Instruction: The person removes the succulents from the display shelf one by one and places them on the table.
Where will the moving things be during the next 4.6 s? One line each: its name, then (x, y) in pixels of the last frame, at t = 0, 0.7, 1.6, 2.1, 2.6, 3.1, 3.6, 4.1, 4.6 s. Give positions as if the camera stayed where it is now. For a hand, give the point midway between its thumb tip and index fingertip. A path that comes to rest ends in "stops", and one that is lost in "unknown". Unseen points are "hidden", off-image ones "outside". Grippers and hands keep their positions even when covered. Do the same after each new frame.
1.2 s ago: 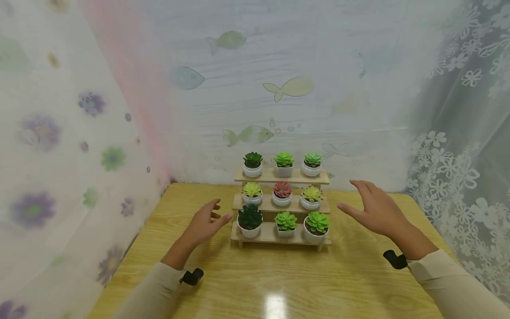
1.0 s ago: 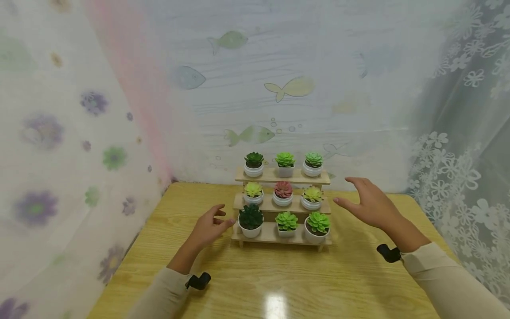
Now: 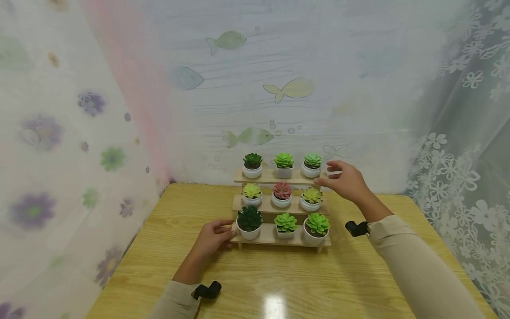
pale mint succulent in round white pot: (312, 166) (312, 166) (313, 166) (314, 166) (310, 170) (306, 180) (299, 195) (286, 216) (269, 235)
right hand: (318, 171) (313, 168) (309, 170) (311, 171) (310, 172) (304, 185) (299, 197) (285, 218) (267, 238)

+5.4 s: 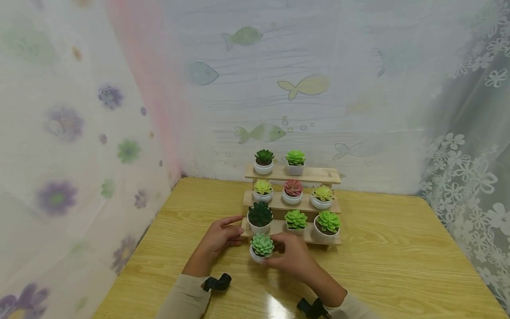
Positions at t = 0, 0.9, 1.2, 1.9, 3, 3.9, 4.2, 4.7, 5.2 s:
pale mint succulent in round white pot: (261, 248) (251, 253) (249, 252) stops
right hand: (260, 251) (249, 256) (247, 256) (246, 255) (248, 253) (256, 247) (259, 240) (269, 220) (279, 198)

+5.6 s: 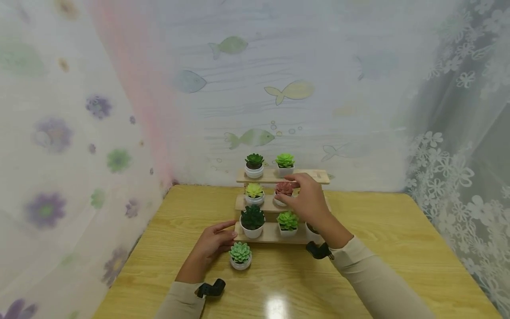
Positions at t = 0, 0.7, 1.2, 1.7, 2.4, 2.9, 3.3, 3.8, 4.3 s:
right hand: (277, 187) (289, 171) (291, 170) (286, 166) (285, 165) (286, 165) (290, 164) (291, 168) (292, 174)

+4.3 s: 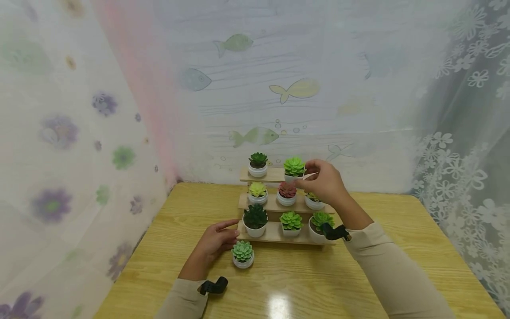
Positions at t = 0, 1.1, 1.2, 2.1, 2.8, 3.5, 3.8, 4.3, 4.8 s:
bright green succulent in square white pot: (294, 170) (288, 204) (287, 207) (280, 232) (271, 250) (269, 252) (268, 254) stops
right hand: (296, 174) (288, 207) (287, 210) (281, 234) (272, 252) (269, 255) (269, 258) stops

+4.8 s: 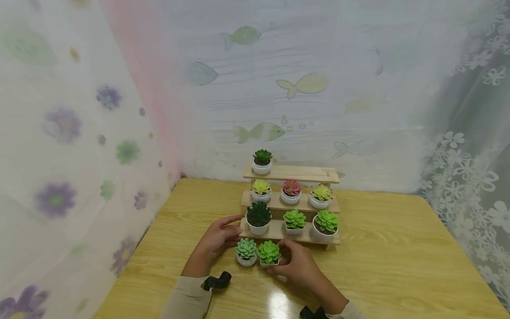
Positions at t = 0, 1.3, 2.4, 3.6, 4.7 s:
right hand: (269, 258) (268, 256) (274, 215) (271, 176) (266, 164)

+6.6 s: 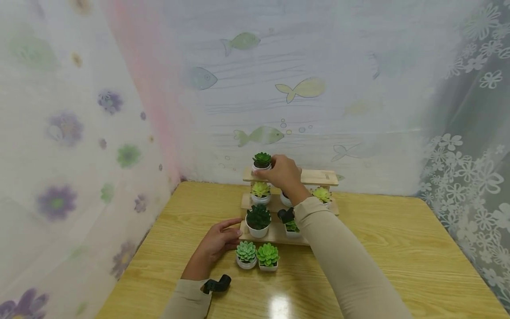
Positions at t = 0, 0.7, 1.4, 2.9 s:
small dark green succulent in round white pot: (262, 164) (269, 162) (270, 170) (279, 205)
right hand: (259, 172) (267, 170) (267, 176) (276, 209)

